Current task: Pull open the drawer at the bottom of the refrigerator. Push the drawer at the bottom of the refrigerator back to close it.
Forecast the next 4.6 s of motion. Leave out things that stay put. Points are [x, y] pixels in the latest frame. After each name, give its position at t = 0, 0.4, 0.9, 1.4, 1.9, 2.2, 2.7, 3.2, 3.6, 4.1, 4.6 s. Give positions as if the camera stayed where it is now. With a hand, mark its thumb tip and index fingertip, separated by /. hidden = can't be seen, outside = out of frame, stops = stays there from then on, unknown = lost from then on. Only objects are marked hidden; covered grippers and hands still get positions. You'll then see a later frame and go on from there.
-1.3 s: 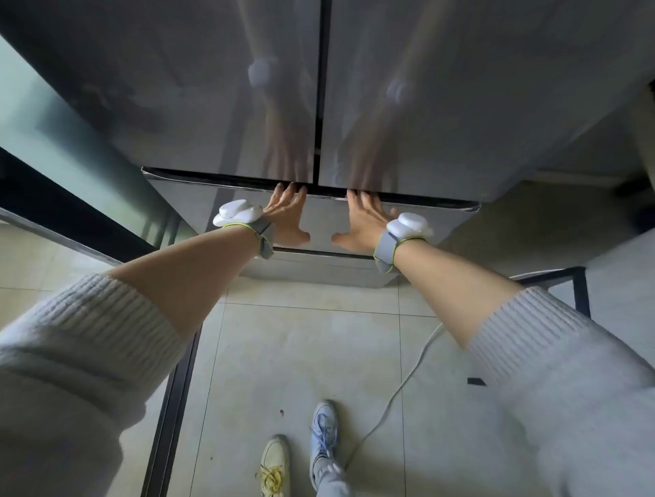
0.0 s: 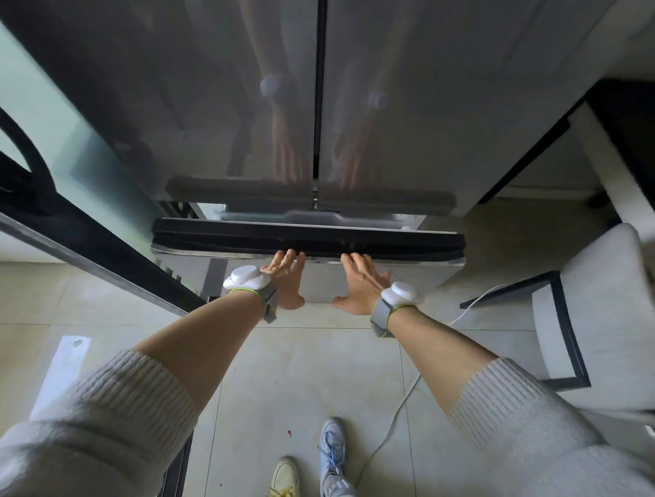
gray refrigerator drawer: [312, 249] [309, 279] [306, 305] [307, 322] [307, 323] [308, 317] [308, 283] [310, 252] [314, 242] [317, 235] [317, 235]
left hand: [298, 300]/[301, 253] [299, 337]/[299, 285] [301, 365]/[297, 322] [297, 380]/[296, 341] [296, 375]/[295, 337] [296, 369]/[296, 323] [299, 331]/[299, 289] [300, 288]/[301, 254] [302, 263]/[303, 225] [306, 251]/[306, 211] [304, 250]/[303, 212]
right hand: [335, 302]/[344, 262] [335, 336]/[343, 298] [336, 366]/[345, 333] [338, 381]/[347, 350] [338, 377]/[347, 347] [339, 370]/[347, 336] [336, 332]/[345, 301] [337, 290]/[346, 268] [337, 267]/[347, 236] [337, 254]/[348, 214] [336, 256]/[348, 216]

